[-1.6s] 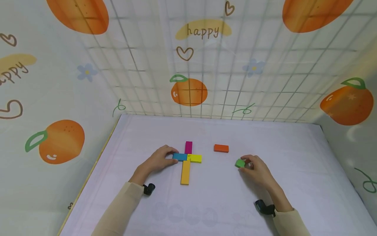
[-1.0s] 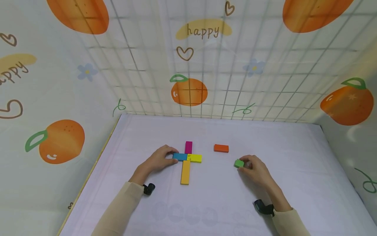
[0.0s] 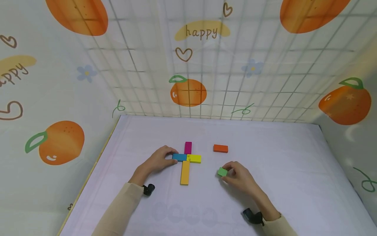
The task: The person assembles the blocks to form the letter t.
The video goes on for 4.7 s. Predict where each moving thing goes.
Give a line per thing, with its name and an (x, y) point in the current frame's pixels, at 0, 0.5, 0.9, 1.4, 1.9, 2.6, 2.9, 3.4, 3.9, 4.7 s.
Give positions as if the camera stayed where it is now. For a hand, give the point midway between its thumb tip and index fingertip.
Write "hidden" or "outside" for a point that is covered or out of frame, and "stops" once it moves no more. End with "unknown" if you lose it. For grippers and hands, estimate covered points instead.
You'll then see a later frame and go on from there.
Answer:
green square block: (222, 172) (213, 177) (205, 181) (196, 187) (191, 191) stops
right hand: (221, 173) (212, 179) (204, 182) (195, 188) (190, 192) (187, 193) (186, 193) (186, 193) (189, 189) (212, 169)

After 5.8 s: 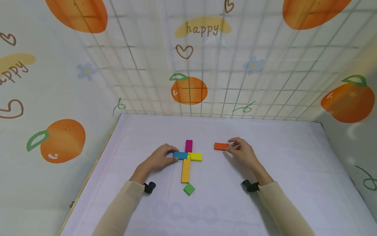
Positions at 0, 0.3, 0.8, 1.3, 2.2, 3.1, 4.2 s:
red-orange rectangular block: (221, 146) (221, 146) (221, 146) (222, 147) (220, 152) (215, 164) (206, 183)
right hand: (226, 145) (224, 146) (224, 147) (224, 147) (223, 153) (218, 165) (209, 184)

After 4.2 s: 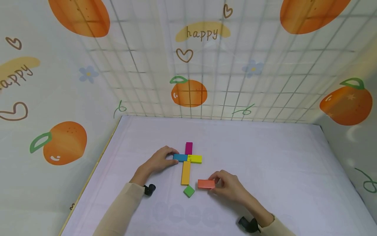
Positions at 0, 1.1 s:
red-orange rectangular block: (206, 184) (203, 196)
right hand: (209, 185) (206, 197)

